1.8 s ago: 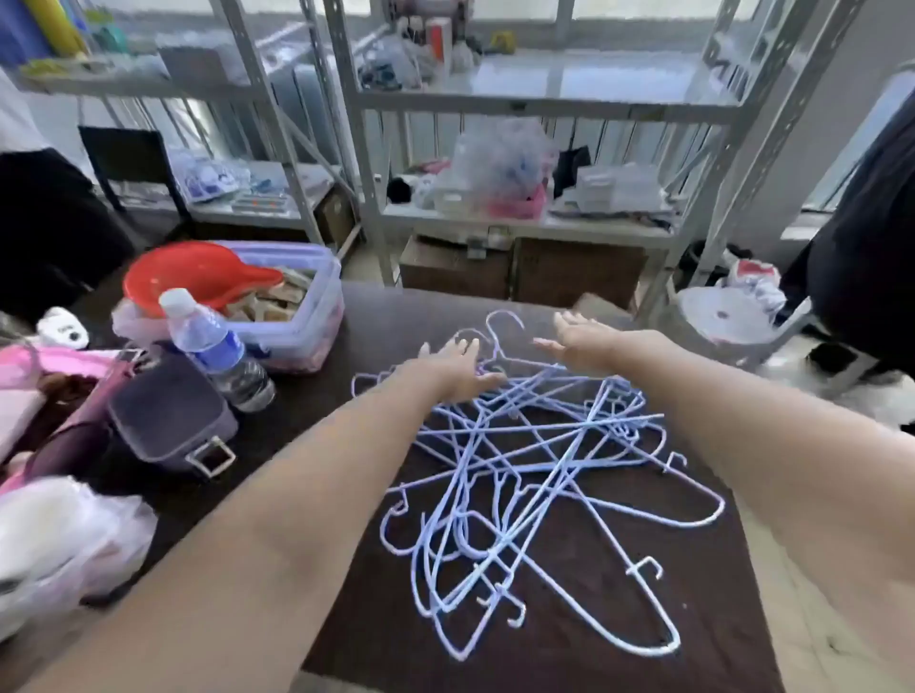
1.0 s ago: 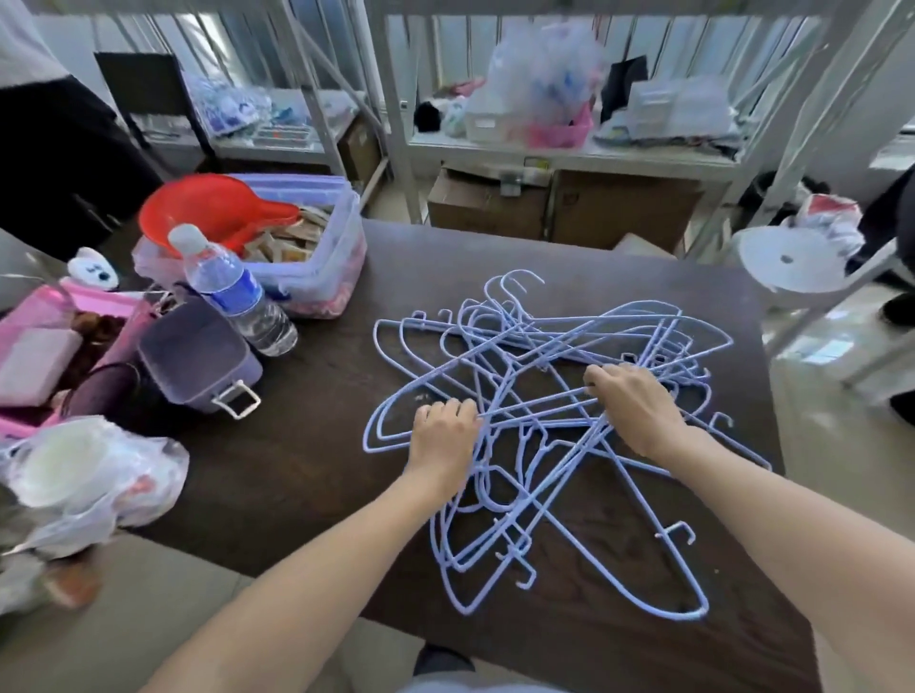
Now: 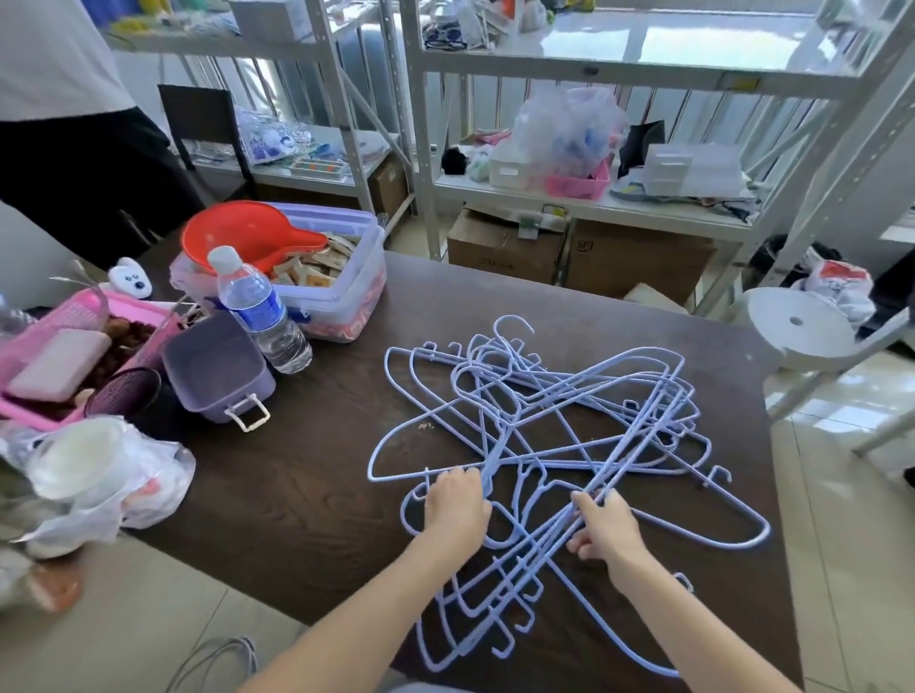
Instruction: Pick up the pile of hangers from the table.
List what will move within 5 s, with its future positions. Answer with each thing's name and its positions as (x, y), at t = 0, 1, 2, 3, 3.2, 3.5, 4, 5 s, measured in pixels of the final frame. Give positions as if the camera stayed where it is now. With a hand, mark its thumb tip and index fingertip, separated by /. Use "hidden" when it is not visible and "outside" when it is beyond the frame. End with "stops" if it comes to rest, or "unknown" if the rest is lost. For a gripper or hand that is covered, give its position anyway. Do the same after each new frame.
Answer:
bunch of light blue hangers: (543, 472) (636, 414) (560, 452) (555, 451) (554, 451) (570, 454) stops
left hand: (481, 484)/(474, 469) (500, 413)/(502, 398) (499, 428)/(494, 408) unknown
right hand: (577, 494)/(580, 505) (771, 358)/(808, 333) (632, 433)/(637, 438) unknown

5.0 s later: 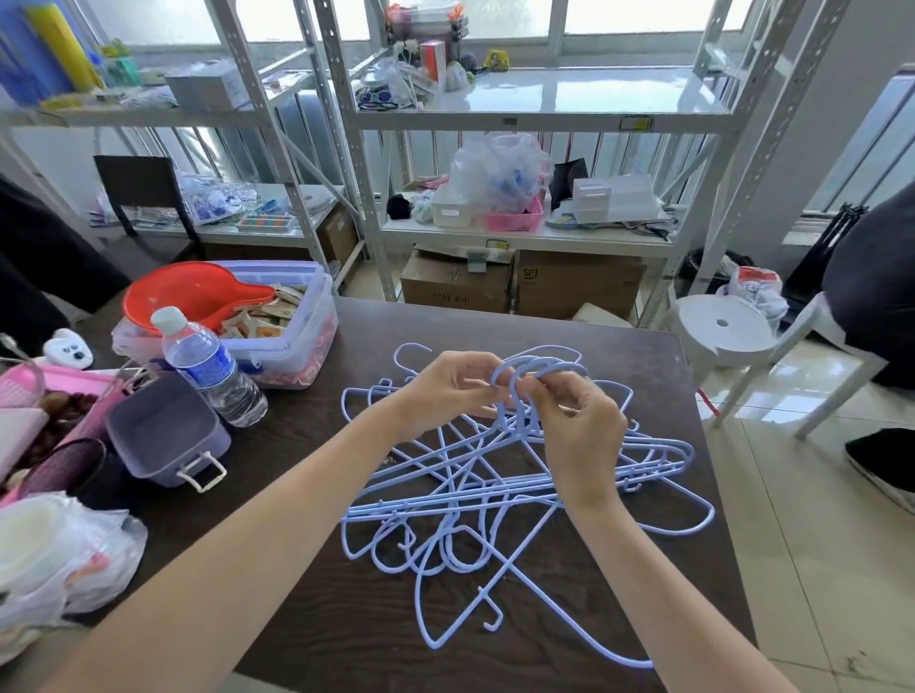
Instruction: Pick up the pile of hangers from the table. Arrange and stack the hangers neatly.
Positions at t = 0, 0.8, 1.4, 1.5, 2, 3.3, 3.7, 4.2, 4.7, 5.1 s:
bunch of light blue hangers: (512, 464) (507, 446) (512, 459) (515, 459) (509, 464) (509, 441) (528, 399) (519, 391) (546, 388) (535, 390)
left hand: (512, 394)/(529, 386) (498, 340)/(516, 347) (522, 383)/(535, 359) (528, 386)/(546, 367) (521, 350)/(534, 355) (389, 469)/(386, 470) (354, 456)/(362, 466) (336, 469)/(360, 491) (373, 521)/(416, 525) (399, 554)/(445, 561)
right hand: (521, 374)/(529, 364) (512, 366)/(515, 357) (527, 378)/(513, 371) (534, 373)/(516, 373) (526, 343)/(496, 341) (624, 411)/(622, 405) (653, 359)/(687, 365) (646, 330)/(675, 339) (635, 314)/(662, 316) (599, 291)/(621, 289)

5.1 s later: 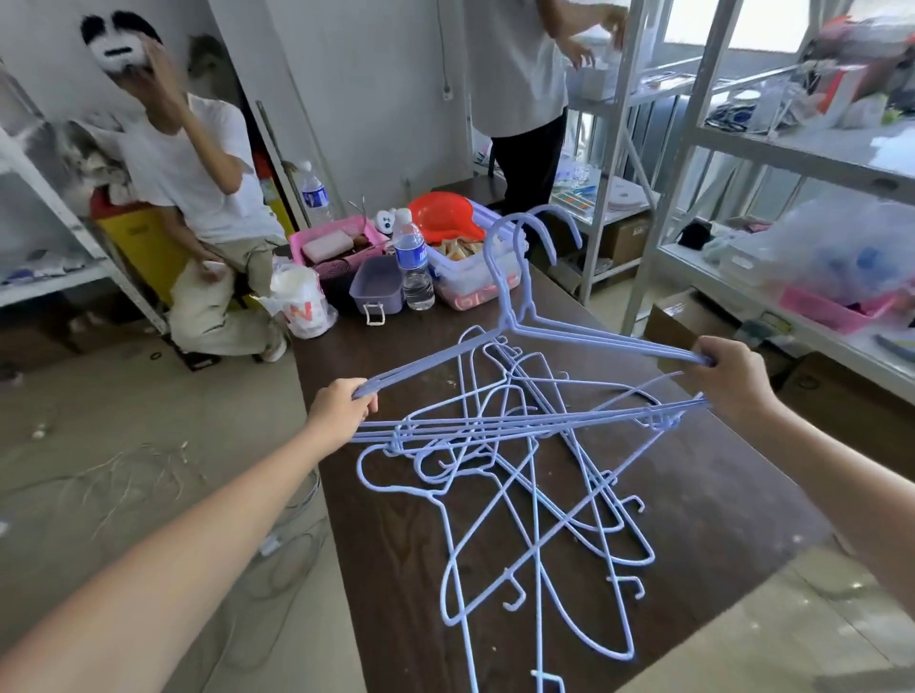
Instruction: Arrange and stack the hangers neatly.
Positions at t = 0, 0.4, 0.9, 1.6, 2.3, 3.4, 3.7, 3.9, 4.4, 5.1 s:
bunch of light blue hangers: (522, 383) (528, 377) (534, 392) (561, 373) (556, 361) (531, 433) (535, 437) (545, 426) (540, 369) (556, 430)
left hand: (363, 392)/(371, 411) (377, 393)/(388, 411) (394, 427)/(403, 438) (388, 401)/(390, 409) (446, 468)/(439, 430) (395, 543)/(354, 523) (488, 465)/(459, 407) (488, 420)/(488, 435) (461, 334)/(460, 327) (494, 413)/(491, 437)
right hand: (681, 366)/(698, 376) (661, 349)/(686, 356) (625, 345)/(650, 353) (671, 319)/(687, 344) (705, 305)/(692, 323) (670, 398)/(662, 405) (665, 394)/(658, 403) (663, 400)/(673, 395) (653, 302)/(660, 329) (578, 379)/(618, 379)

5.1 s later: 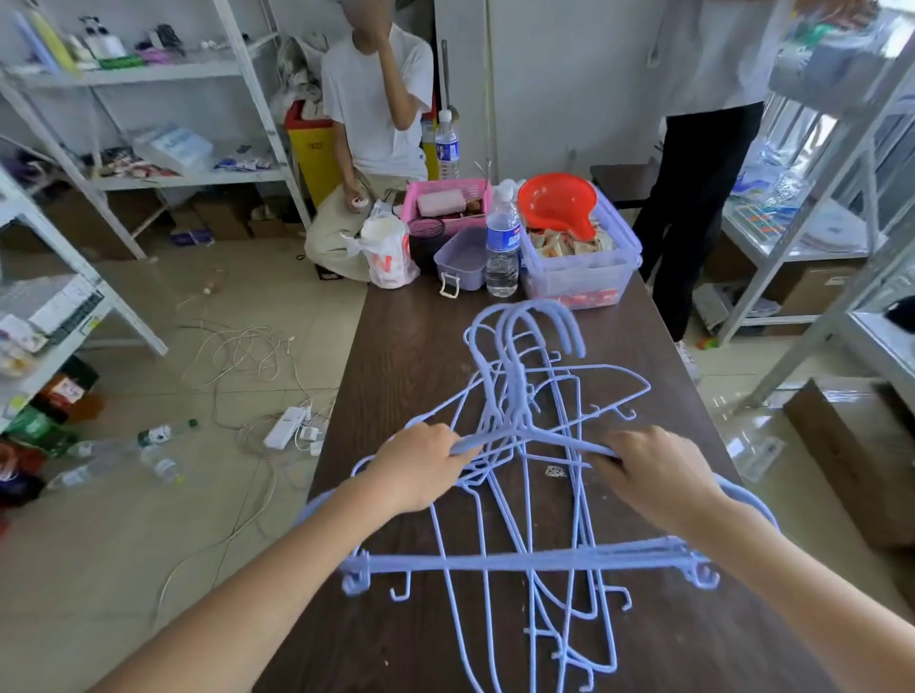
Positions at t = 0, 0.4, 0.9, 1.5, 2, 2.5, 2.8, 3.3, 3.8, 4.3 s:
bunch of light blue hangers: (526, 493) (519, 476) (504, 413) (500, 418) (492, 489) (493, 507) (492, 506) (474, 458) (532, 395) (560, 452)
left hand: (472, 443)/(447, 468) (436, 438)/(437, 424) (447, 397)/(439, 397) (430, 407)/(415, 431) (432, 526)/(422, 549) (465, 577)/(426, 569) (438, 562)/(409, 552) (404, 510)/(387, 493) (420, 365)/(427, 351) (457, 387)/(463, 311)
right hand: (586, 448)/(629, 472) (575, 413)/(574, 411) (554, 366)/(551, 362) (534, 365)/(563, 368) (480, 383)/(463, 379) (461, 404)/(456, 412) (459, 405)/(456, 400) (481, 359)/(476, 353) (597, 351)/(608, 363) (673, 399)/(669, 394)

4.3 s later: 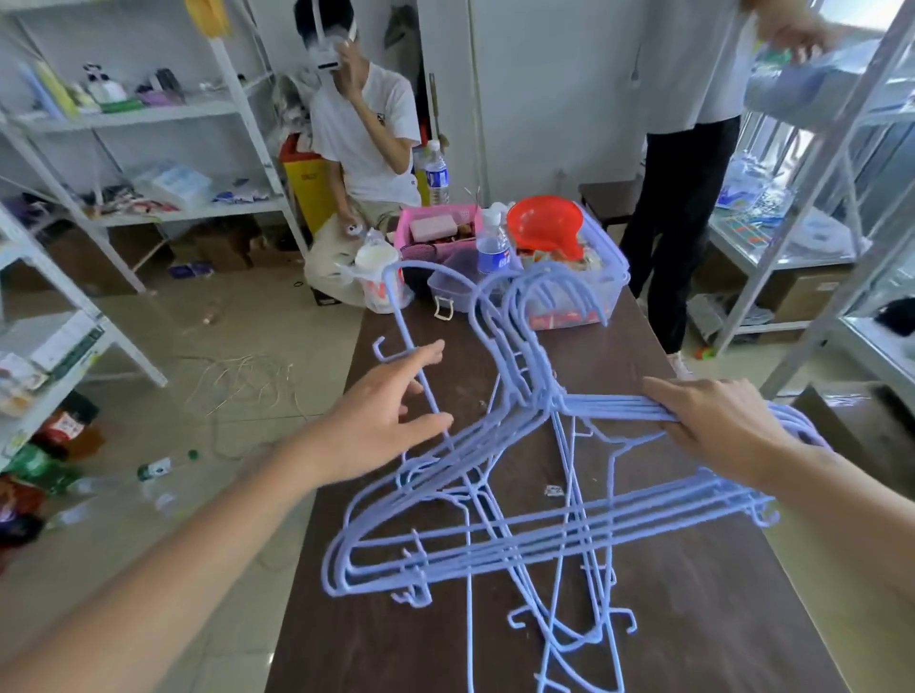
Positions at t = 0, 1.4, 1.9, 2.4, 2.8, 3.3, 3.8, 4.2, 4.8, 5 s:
bunch of light blue hangers: (555, 472) (610, 499) (591, 471) (541, 509) (539, 531) (537, 556) (545, 549) (502, 521) (512, 474) (516, 474)
left hand: (449, 411)/(452, 337) (243, 256)/(259, 230) (383, 472)/(384, 455) (420, 612)/(415, 568) (455, 501)/(481, 484) (458, 506)/(468, 488) (484, 527)/(476, 505) (456, 573)/(439, 569) (513, 531)/(480, 520) (527, 534)/(487, 523)
right hand: (662, 415)/(657, 410) (762, 516)/(734, 480) (738, 473)/(754, 497) (611, 498)/(639, 524) (597, 512)/(608, 524) (634, 529)/(617, 515) (628, 483)/(621, 479) (526, 446)/(517, 427) (497, 396)/(473, 387) (496, 416)/(465, 407)

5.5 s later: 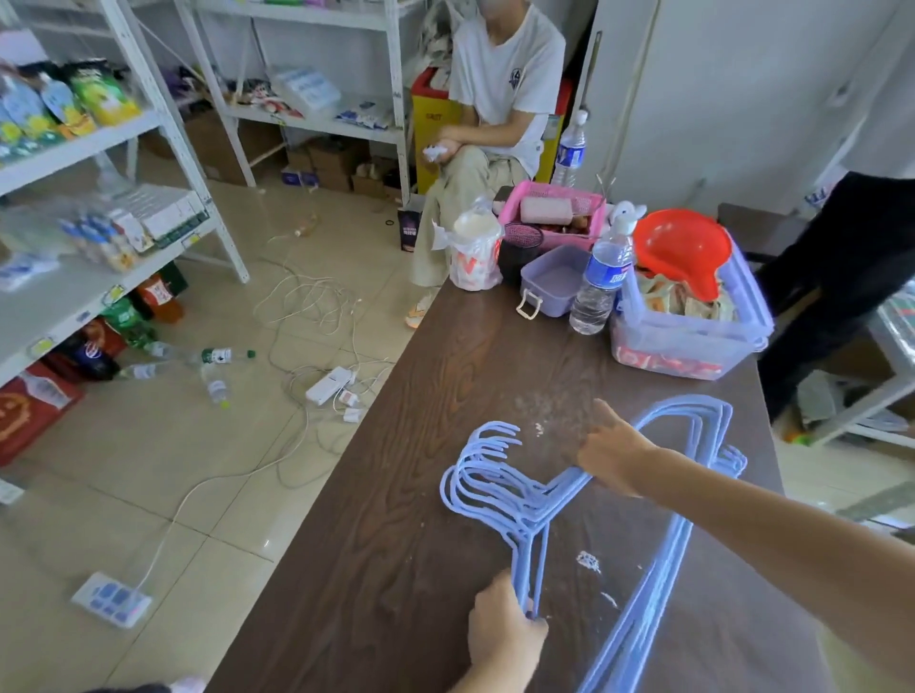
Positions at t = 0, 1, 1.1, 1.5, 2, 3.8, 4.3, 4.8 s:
bunch of light blue hangers: (586, 536) (576, 571) (575, 576) (570, 557) (558, 562) hidden (582, 635) (579, 611)

